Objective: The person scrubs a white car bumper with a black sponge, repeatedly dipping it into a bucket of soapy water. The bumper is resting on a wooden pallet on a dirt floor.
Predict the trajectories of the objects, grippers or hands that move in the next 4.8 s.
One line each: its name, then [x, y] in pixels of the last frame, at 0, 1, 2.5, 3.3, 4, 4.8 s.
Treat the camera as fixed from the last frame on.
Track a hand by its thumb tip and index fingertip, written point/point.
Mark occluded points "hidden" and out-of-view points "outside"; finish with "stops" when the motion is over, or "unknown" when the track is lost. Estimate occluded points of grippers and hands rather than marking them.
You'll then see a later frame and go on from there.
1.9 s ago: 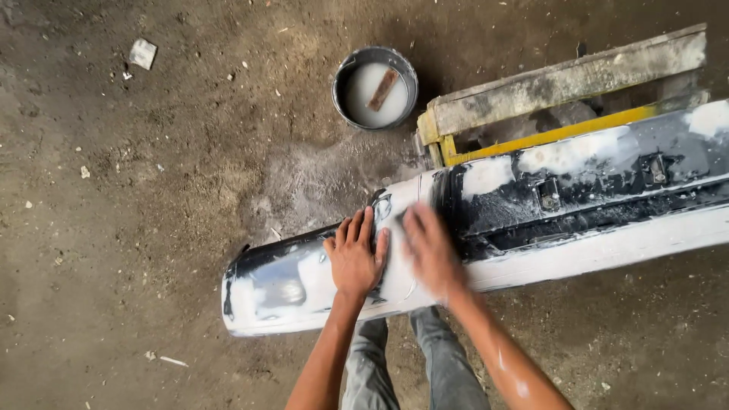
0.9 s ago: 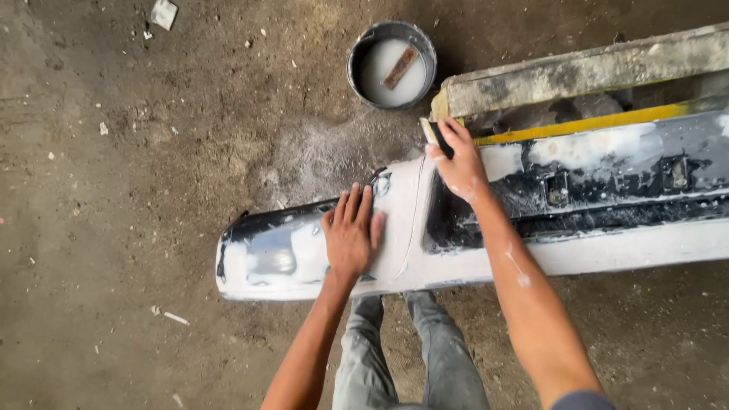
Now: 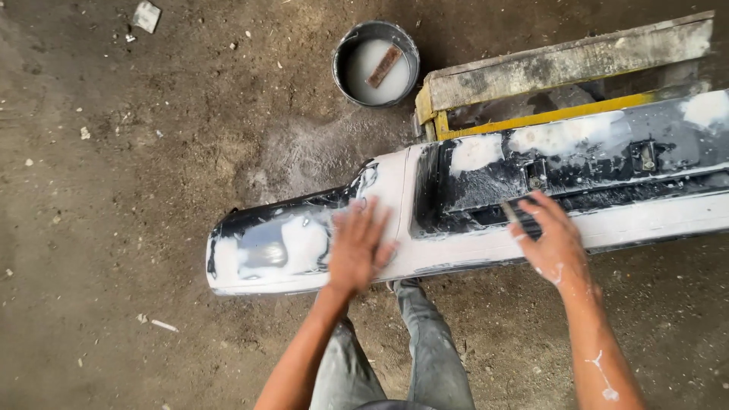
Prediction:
black sanding sponge: [523, 219] [395, 244] [538, 228] [579, 252] [509, 263] [544, 296]
left hand: [397, 243]/[388, 205] [339, 214]/[323, 181] [348, 212]/[336, 183] [430, 227]/[408, 178] [441, 219]/[423, 178] [448, 213]/[425, 171]
right hand: [513, 228]/[523, 206] [384, 258]/[390, 241] [493, 239]/[516, 223] [561, 255]/[564, 238] [522, 261]/[522, 247] [567, 305]/[551, 293]

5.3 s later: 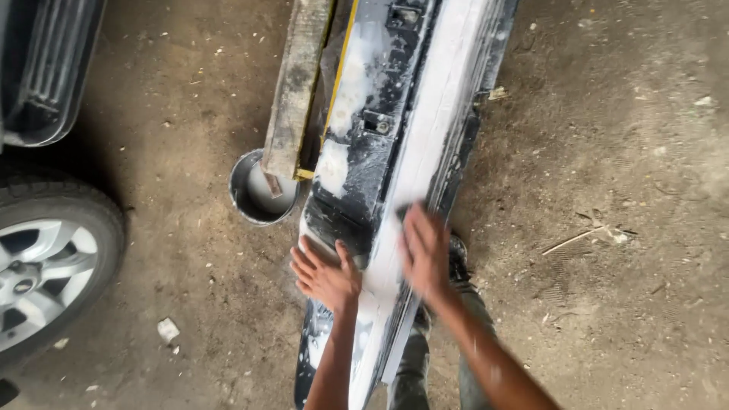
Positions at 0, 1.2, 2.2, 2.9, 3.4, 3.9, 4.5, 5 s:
black sanding sponge: [412, 220] [419, 207] [458, 133] [439, 131] [409, 192] [396, 208] [424, 147] [448, 82]
left hand: [340, 244]/[300, 242] [376, 216]/[366, 217] [375, 219]/[367, 218] [370, 218]/[361, 217] [369, 220]/[362, 223] [364, 215]/[359, 219] [364, 217]/[359, 220] [366, 221]/[361, 222]
right hand: [399, 236]/[410, 212] [405, 224]/[417, 202] [443, 147]/[452, 126] [425, 147]/[436, 115] [413, 173]/[406, 160] [403, 192]/[400, 188] [423, 152]/[426, 136] [438, 102]/[439, 71]

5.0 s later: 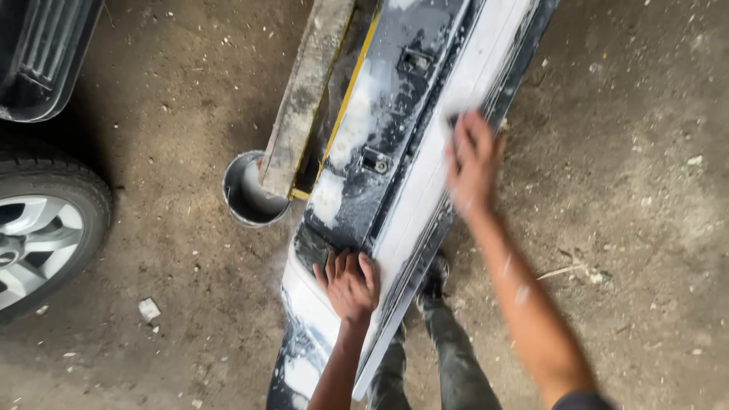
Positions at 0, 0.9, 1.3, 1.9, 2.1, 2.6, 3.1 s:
black sanding sponge: [465, 128] [473, 86] [434, 125] [356, 246] [341, 288] [320, 345] [347, 338]
left hand: [364, 255]/[359, 250] [362, 256]/[354, 253] [354, 255]/[345, 248] [306, 352]/[277, 337] [312, 363]/[286, 341] [309, 401]/[298, 369] outside/[286, 384]
right hand: [452, 144]/[456, 116] [459, 100]/[453, 75] [428, 141]/[420, 120] [347, 258]/[343, 237] [341, 297]/[335, 283] [301, 359]/[305, 359] [331, 340]/[343, 325]

